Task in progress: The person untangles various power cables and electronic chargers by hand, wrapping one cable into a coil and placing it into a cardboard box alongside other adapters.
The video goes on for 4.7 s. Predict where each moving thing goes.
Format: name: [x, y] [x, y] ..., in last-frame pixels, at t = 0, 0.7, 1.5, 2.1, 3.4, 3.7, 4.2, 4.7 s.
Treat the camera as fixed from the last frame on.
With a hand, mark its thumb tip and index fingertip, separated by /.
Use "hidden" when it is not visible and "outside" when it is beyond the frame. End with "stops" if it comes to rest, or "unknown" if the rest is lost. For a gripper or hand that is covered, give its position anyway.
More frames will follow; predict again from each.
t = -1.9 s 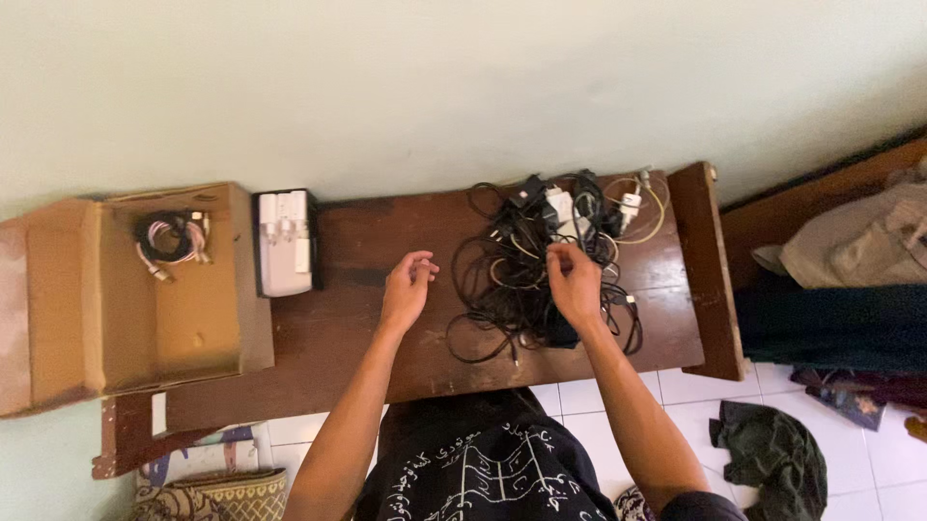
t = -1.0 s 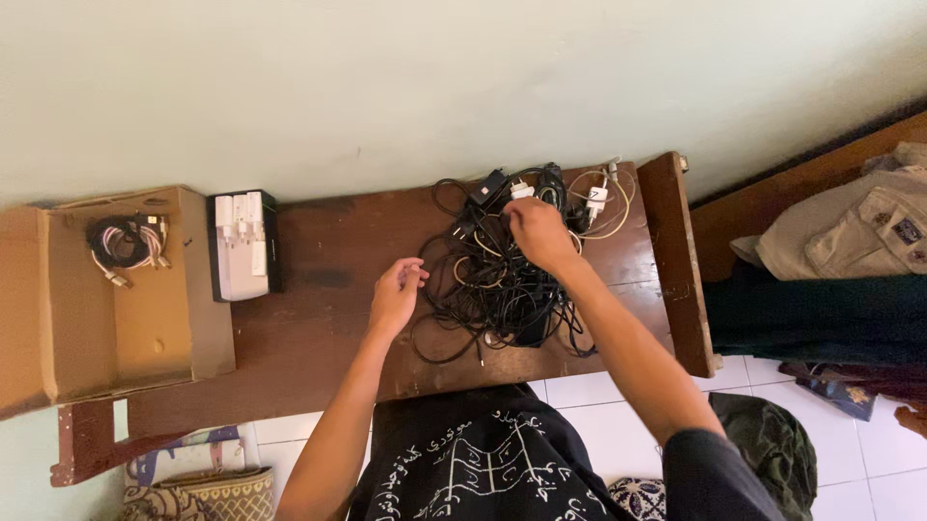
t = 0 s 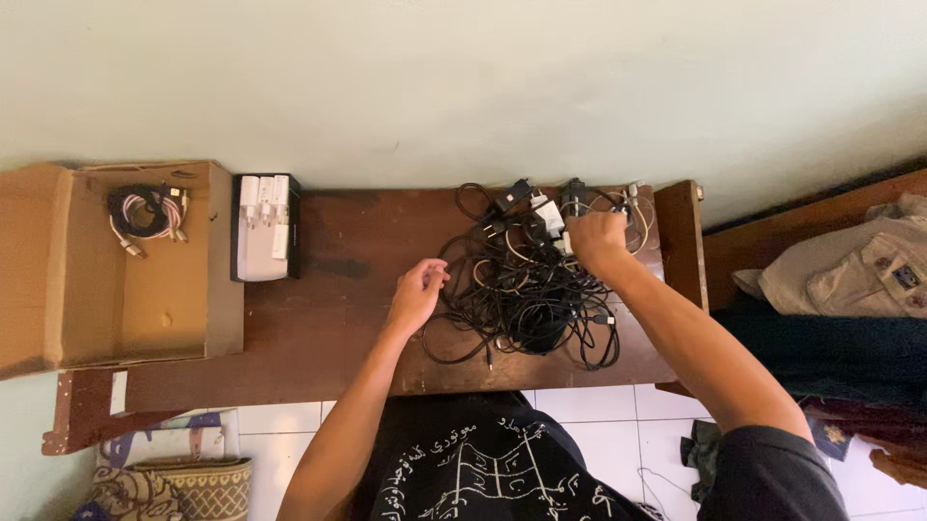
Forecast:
white charger with yellowish side: [566, 243] [566, 243] [534, 247] [513, 216] [412, 230] [341, 223] [370, 242] [339, 269]
cream USB cable: [514, 253] [514, 253] [567, 242] [559, 259] [514, 238] [519, 236] [511, 237] [503, 257]
left hand: [440, 269]/[445, 265] [497, 255]/[498, 239] [526, 260]/[521, 244] [514, 234]/[515, 218] [410, 231]/[423, 223] [331, 219]/[366, 214] [373, 245]/[385, 240] [340, 282]/[324, 257]
right hand: [582, 235]/[581, 235] [577, 248]/[572, 227] [568, 249]/[575, 234] [599, 239]/[593, 242] [441, 243]/[446, 248] [470, 242]/[473, 250] [425, 256]/[438, 222] [348, 266]/[353, 259]

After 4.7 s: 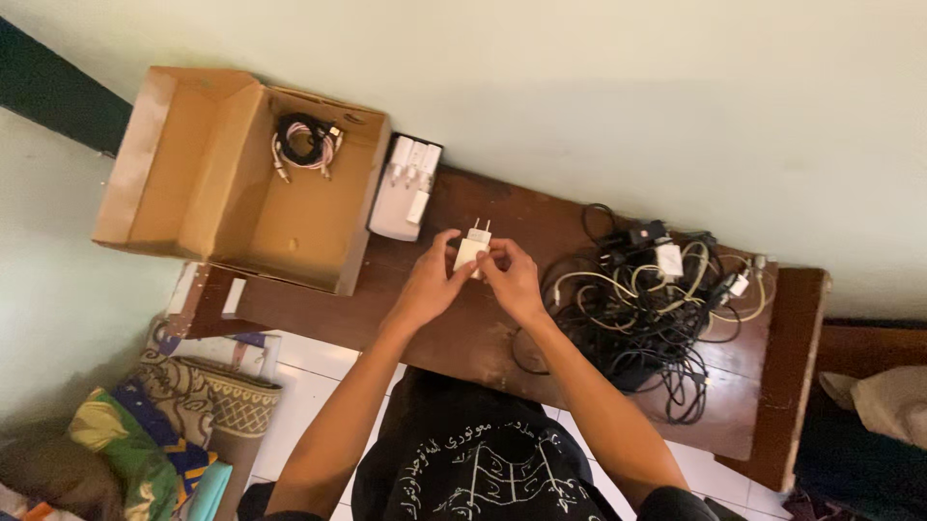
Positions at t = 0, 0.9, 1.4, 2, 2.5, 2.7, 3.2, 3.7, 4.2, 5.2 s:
white charger with yellowish side: [472, 253] [398, 188] [402, 191] [417, 197] [438, 204] stops
cream USB cable: [608, 284] [608, 284] [608, 284] [608, 284] [573, 261] [590, 259] [556, 235] [623, 186] [608, 191] [630, 152]
left hand: [473, 267]/[460, 237] [409, 206]/[397, 189] [406, 203]/[403, 189] [406, 196]/[397, 181] [526, 263]/[527, 239] [551, 257]/[546, 260] [498, 220]/[497, 243] [578, 259]/[578, 262] [631, 255]/[628, 259] [642, 223]/[647, 202]
right hand: [481, 253]/[483, 247] [469, 258]/[471, 253] [469, 256]/[471, 254] [543, 263]/[548, 254] [565, 267]/[561, 265] [572, 267]/[571, 260] [626, 269]/[620, 260] [741, 216]/[732, 195] [665, 238]/[665, 209] [775, 151]/[735, 164]

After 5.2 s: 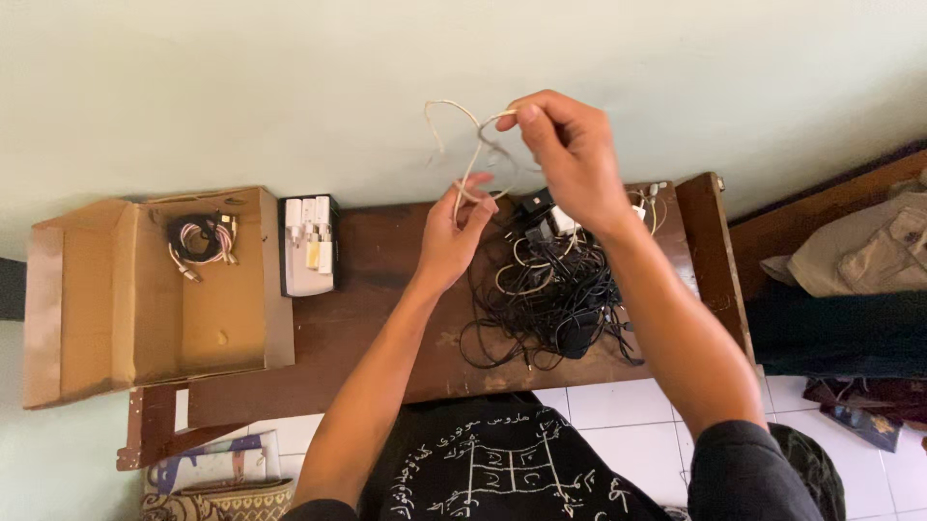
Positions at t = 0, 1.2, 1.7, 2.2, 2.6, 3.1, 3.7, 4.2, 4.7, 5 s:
cream USB cable: [475, 142] [426, 216] [446, 272] [447, 266] [423, 265] [423, 262] [420, 267] stops
left hand: [489, 201]/[491, 181] [338, 207]/[363, 215] [405, 221]/[418, 200] [422, 239]/[414, 272] [404, 221]/[404, 251] [412, 223]/[429, 234] [406, 225]/[417, 241] [416, 225]/[418, 232] [416, 236]/[415, 236] [410, 231]/[409, 231]
right hand: [525, 108]/[509, 128] [456, 236]/[451, 240] [431, 278]/[438, 276] [455, 230]/[458, 229] [445, 256]/[438, 245] [440, 257]/[441, 241] [431, 248]/[434, 239] [430, 245]/[438, 241] [427, 252]/[432, 249] [425, 250]/[422, 253]

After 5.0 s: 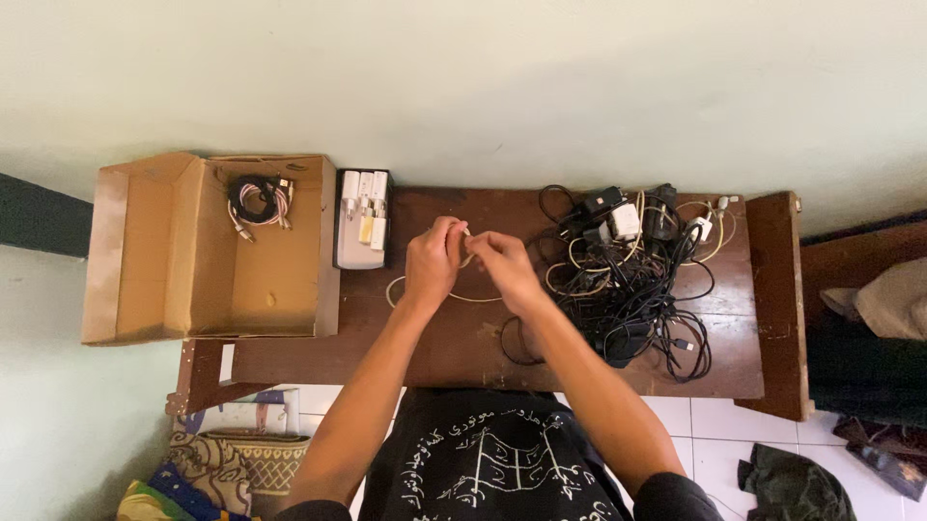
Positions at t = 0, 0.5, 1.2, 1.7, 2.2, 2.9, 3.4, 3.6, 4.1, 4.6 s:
cream USB cable: [458, 263] [464, 253] [470, 225] [469, 224] [458, 216] [462, 247] [466, 238] [465, 233] [465, 237] [468, 229]
left hand: [462, 222]/[461, 222] [476, 219]/[473, 218] [426, 179]/[423, 182] [389, 175]/[391, 184] [405, 190]/[414, 202] [452, 208]/[463, 228] [452, 208]/[461, 223] stops
right hand: [473, 242]/[469, 245] [487, 234]/[498, 251] [547, 229]/[554, 245] [554, 238]/[576, 240] [523, 263]/[541, 206] [488, 235]/[482, 231] [489, 240]/[480, 231] [477, 250]/[478, 236] [483, 247]/[491, 239] [476, 242]/[476, 238]

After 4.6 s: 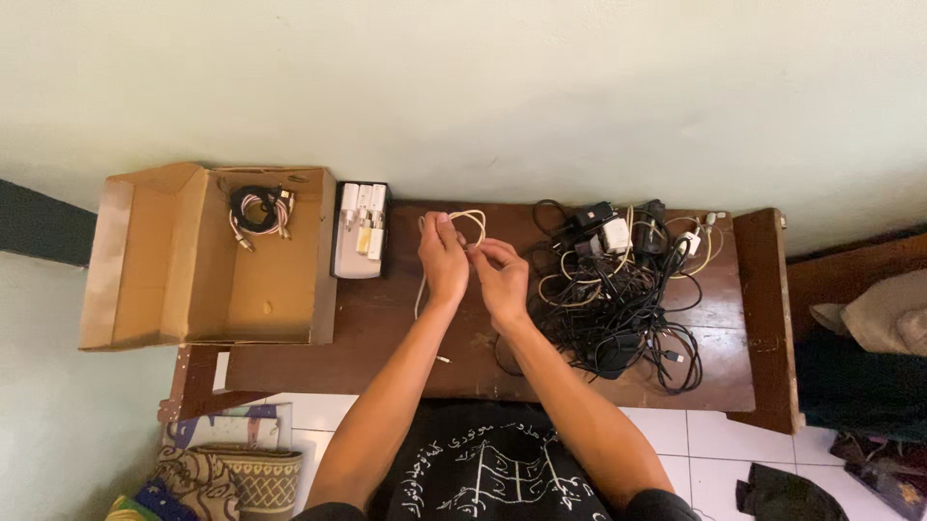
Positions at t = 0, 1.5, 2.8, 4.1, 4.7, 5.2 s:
cream USB cable: [462, 236] [450, 232] [477, 250] [470, 259] stops
left hand: [441, 215]/[451, 228] [352, 183]/[369, 202] [457, 219]/[470, 224] [455, 235]/[462, 243] [459, 241]/[462, 243] [464, 236]/[466, 236]
right hand: [471, 249]/[470, 245] [540, 282]/[559, 293] [501, 254]/[490, 257] [474, 262]/[487, 233] [481, 258]/[483, 237] [480, 256]/[476, 240]

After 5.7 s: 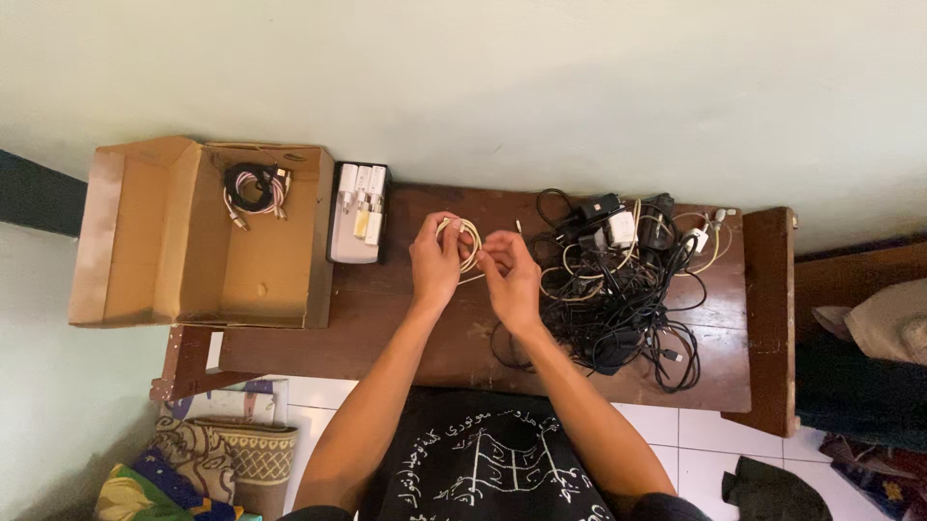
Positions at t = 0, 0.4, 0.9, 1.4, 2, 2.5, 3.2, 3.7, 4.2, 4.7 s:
left hand: [456, 221]/[460, 222] [457, 226]/[456, 224] [473, 234]/[468, 223] [464, 224]/[470, 208] [473, 225]/[477, 224] [464, 219]/[477, 223] [468, 220]/[480, 232] [467, 218]/[478, 226] [483, 229]/[488, 229] [476, 219]/[476, 217]
right hand: [480, 255]/[486, 240] [472, 251]/[483, 250] [481, 254]/[493, 255] [486, 240]/[494, 232] [491, 239]/[499, 237] [501, 230]/[490, 233] [500, 229]/[500, 231] [495, 232]/[498, 225] [488, 236]/[492, 241] [492, 247]/[483, 237]

